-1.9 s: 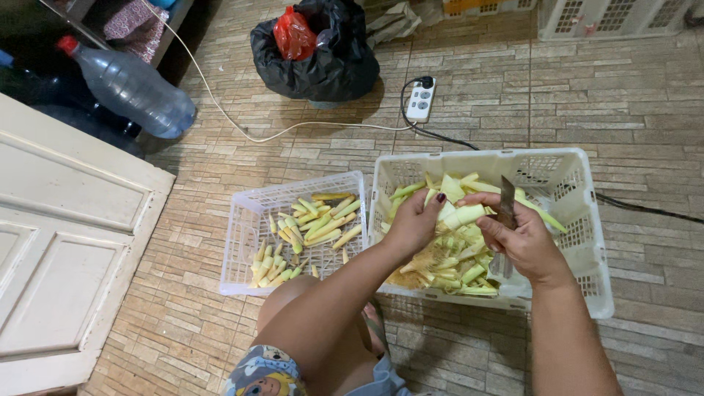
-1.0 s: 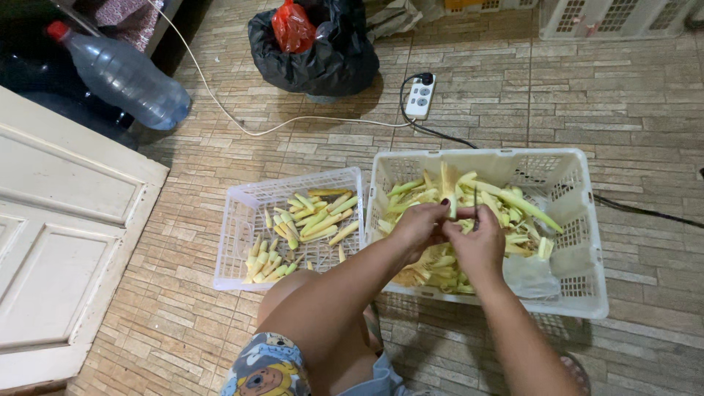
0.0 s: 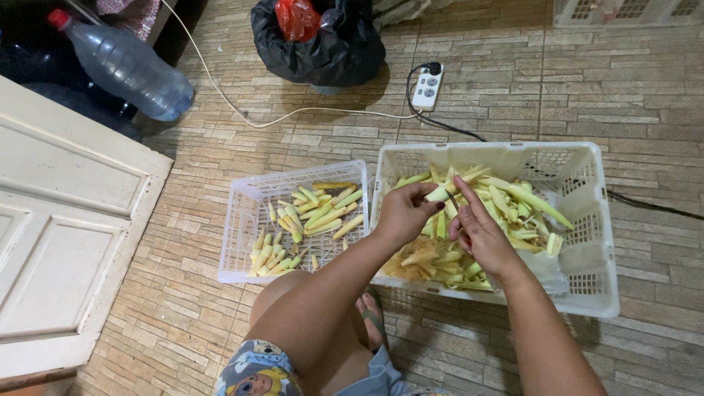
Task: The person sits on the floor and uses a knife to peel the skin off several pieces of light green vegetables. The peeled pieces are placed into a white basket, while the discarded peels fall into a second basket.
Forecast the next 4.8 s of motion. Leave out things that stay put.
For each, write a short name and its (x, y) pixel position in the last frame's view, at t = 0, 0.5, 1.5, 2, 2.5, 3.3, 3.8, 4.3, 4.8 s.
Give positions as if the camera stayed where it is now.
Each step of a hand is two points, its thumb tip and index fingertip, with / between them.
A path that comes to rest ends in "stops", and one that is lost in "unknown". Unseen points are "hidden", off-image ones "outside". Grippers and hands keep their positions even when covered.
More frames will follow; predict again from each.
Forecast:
kitchen knife: (454, 205) (454, 204) (496, 200) (495, 201) (462, 212) (460, 213) (459, 206) (495, 202) (495, 208)
pale baby corn ear: (447, 189) (449, 191) (468, 192) (460, 192) (446, 181) (444, 186) (452, 198) (462, 197) (456, 184)
left hand: (440, 205)/(437, 187) (443, 205)/(442, 191) (447, 210)/(449, 200) (450, 207)/(441, 196) (434, 191)/(432, 193) (435, 195)/(433, 191) (443, 197)/(447, 205) (449, 212)/(447, 206) (438, 198)/(438, 192)
right hand: (463, 206)/(455, 178) (460, 205)/(455, 178) (468, 196)/(489, 188) (461, 203)/(486, 185) (463, 196)/(457, 171) (457, 204)/(453, 177) (468, 205)/(460, 176) (462, 199)/(488, 179) (469, 197)/(518, 164)

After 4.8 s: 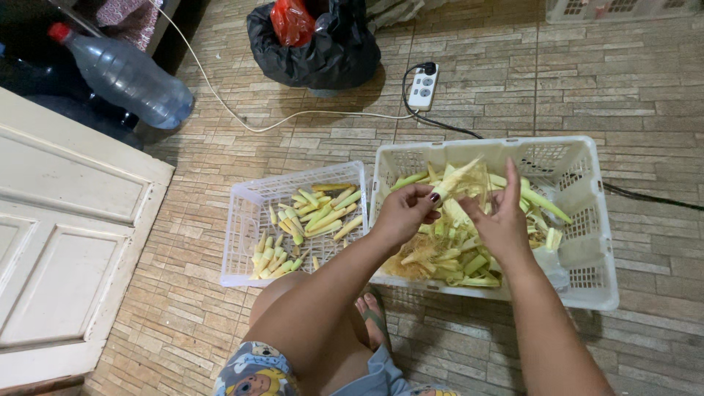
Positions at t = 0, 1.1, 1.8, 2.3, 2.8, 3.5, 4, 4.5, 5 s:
kitchen knife: (491, 204) (488, 200) (509, 192) (540, 191) (502, 200) (530, 198) (515, 197) (425, 207) (449, 214)
pale baby corn ear: (452, 180) (433, 186) (463, 202) (483, 193) (463, 179) (478, 181) (467, 180) (367, 163) (332, 219)
left hand: (435, 196)/(435, 190) (427, 194)/(433, 204) (472, 223)/(470, 186) (471, 202)/(471, 206) (453, 183)/(446, 187) (472, 202)/(461, 173) (448, 214)/(419, 235) (367, 161)/(370, 168) (327, 264)/(314, 253)
right hand: (464, 193)/(512, 159) (472, 190)/(498, 161) (474, 194)/(478, 195) (515, 184)/(506, 184) (473, 194)/(475, 198) (501, 191)/(503, 195) (474, 194)/(490, 186) (388, 218)/(409, 190) (429, 216)/(438, 206)

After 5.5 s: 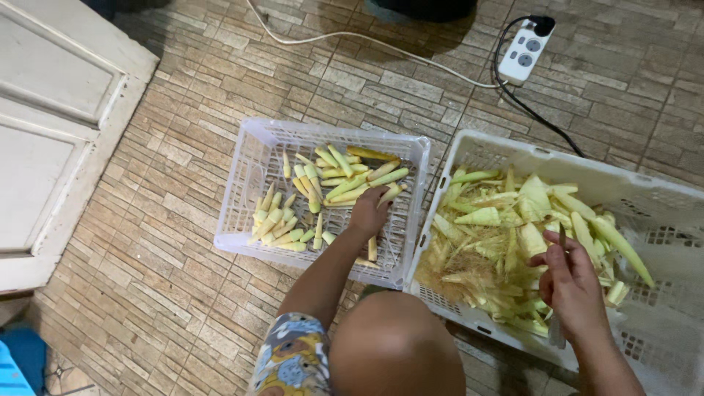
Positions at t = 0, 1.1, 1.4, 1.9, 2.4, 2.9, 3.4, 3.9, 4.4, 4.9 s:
kitchen knife: (562, 259) (673, 312) (638, 289) (620, 266) (665, 314) (638, 305) (630, 300) (657, 322) (626, 296) (661, 340)
slim yellow baby corn ear: (388, 195) outside outside (653, 314) (648, 296) (652, 297) (648, 301) (654, 291) (657, 300) (650, 302)
left hand: (390, 200)/(389, 185) (672, 311)/(652, 274) (654, 305)/(639, 270) (599, 296)/(614, 266) (600, 291)/(591, 247) (598, 278)/(593, 249) (600, 288)/(595, 262) (593, 262)/(589, 240) (603, 280)/(596, 254) (588, 267)/(589, 261)
right hand: (553, 246)/(546, 234) (694, 334)/(676, 276) (653, 305)/(640, 266) (632, 277)/(617, 261) (693, 320)/(686, 260) (658, 324)/(669, 262) (647, 314)/(660, 268) (686, 331)/(678, 265) (645, 308)/(648, 256) (703, 340)/outside

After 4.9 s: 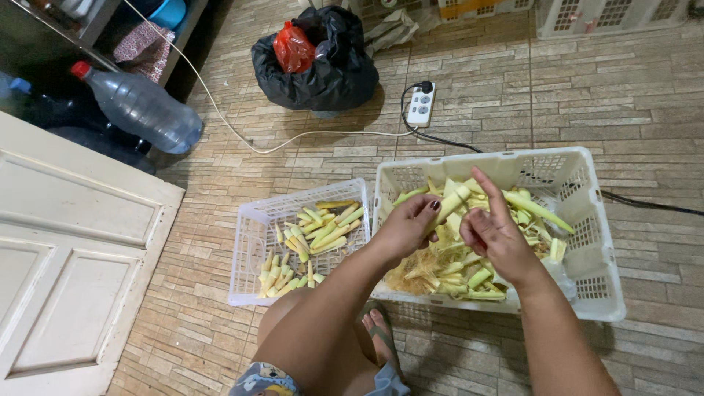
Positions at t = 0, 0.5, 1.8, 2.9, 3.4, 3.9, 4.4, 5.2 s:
kitchen knife: (468, 223) (460, 213) (454, 218) (442, 212) (513, 207) (516, 208) (514, 206) (508, 208)
slim yellow baby corn ear: (451, 202) (442, 195) (435, 186) (422, 169) (466, 207) (474, 214) (478, 210) (472, 213)
left hand: (433, 203)/(443, 203) (441, 203)/(432, 194) (432, 192)/(432, 176) (419, 176)/(418, 158) (469, 215)/(472, 210) (463, 211)/(470, 218) (467, 206)/(465, 213) (467, 213)/(461, 216)
right hand: (474, 209)/(474, 173) (463, 213)/(460, 181) (458, 203)/(445, 187) (444, 217)/(441, 194) (480, 199)/(487, 201) (487, 211)/(488, 201) (490, 209)/(486, 195) (480, 211)/(480, 204)

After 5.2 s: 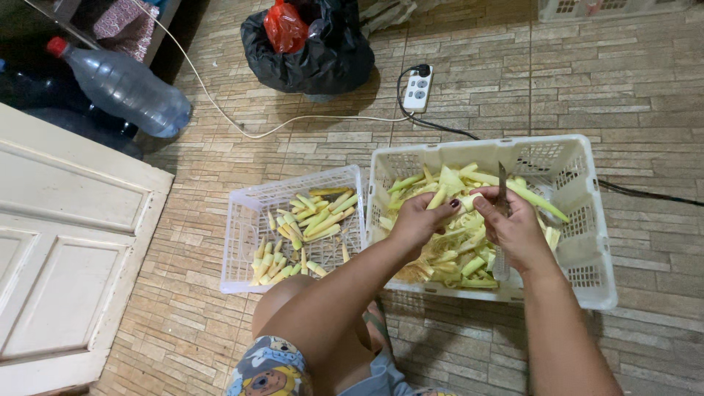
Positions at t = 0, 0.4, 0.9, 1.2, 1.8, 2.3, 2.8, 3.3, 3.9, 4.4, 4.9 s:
kitchen knife: (503, 198) (487, 201) (502, 199) (532, 194) (535, 190) (490, 205) (544, 192) (512, 200) (510, 197) (537, 191) (520, 194)
slim yellow baby corn ear: (466, 204) (461, 199) (472, 200) (498, 190) (500, 188) (468, 200) (517, 183) (484, 203) (483, 198) (503, 196) (492, 197)
left hand: (462, 204)/(455, 206) (450, 199)/(449, 202) (443, 192)/(447, 195) (444, 223)/(441, 185) (468, 200)/(478, 205) (453, 191)/(444, 197) (441, 262)/(454, 232) (461, 200)/(456, 178) (464, 206)/(467, 206) (474, 223)/(456, 241) (478, 228)/(467, 207)
right hand: (474, 202)/(474, 193) (453, 205)/(464, 188) (467, 202)/(480, 184) (496, 193)/(511, 175) (491, 186)/(517, 176) (454, 201)/(473, 195) (506, 185)/(527, 180) (476, 210)/(492, 197) (470, 200)/(492, 191) (492, 191)/(519, 186) (476, 200)/(501, 189)

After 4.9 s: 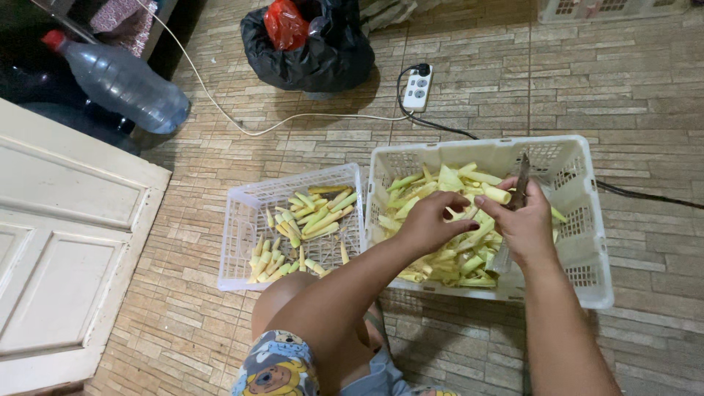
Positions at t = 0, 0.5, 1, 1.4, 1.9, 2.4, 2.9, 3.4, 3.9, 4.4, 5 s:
kitchen knife: (519, 192) (476, 207) (468, 192) (473, 206) (461, 208) (460, 215) (450, 206) (452, 188) (470, 189) stops
slim yellow baby corn ear: (492, 195) (446, 203) hidden hidden hidden hidden hidden hidden hidden hidden hidden
long light green baby corn ear: (323, 221) (323, 221) (323, 221) (323, 221) (323, 221) (316, 220) (314, 204) (402, 197) (429, 197) (425, 205) (428, 211)
left hand: (477, 225)/(467, 204) (450, 197)/(450, 194) (307, 219)/(306, 225) (316, 239)/(314, 237) (332, 250)/(341, 225) (342, 246)/(345, 226) (334, 209)/(327, 199) (416, 183)/(405, 167) (436, 198)/(421, 171) (435, 206)/(427, 186) (434, 204)/(425, 185)
right hand: (476, 197)/(501, 187) (439, 225)/(454, 179) (440, 202)/(450, 185) (450, 213)/(457, 202) (440, 217)/(446, 203) (441, 222)/(445, 211) (427, 213)/(433, 201) (420, 194)/(426, 188) (441, 189)/(445, 187) (442, 194)/(445, 190) (440, 195)/(443, 193)

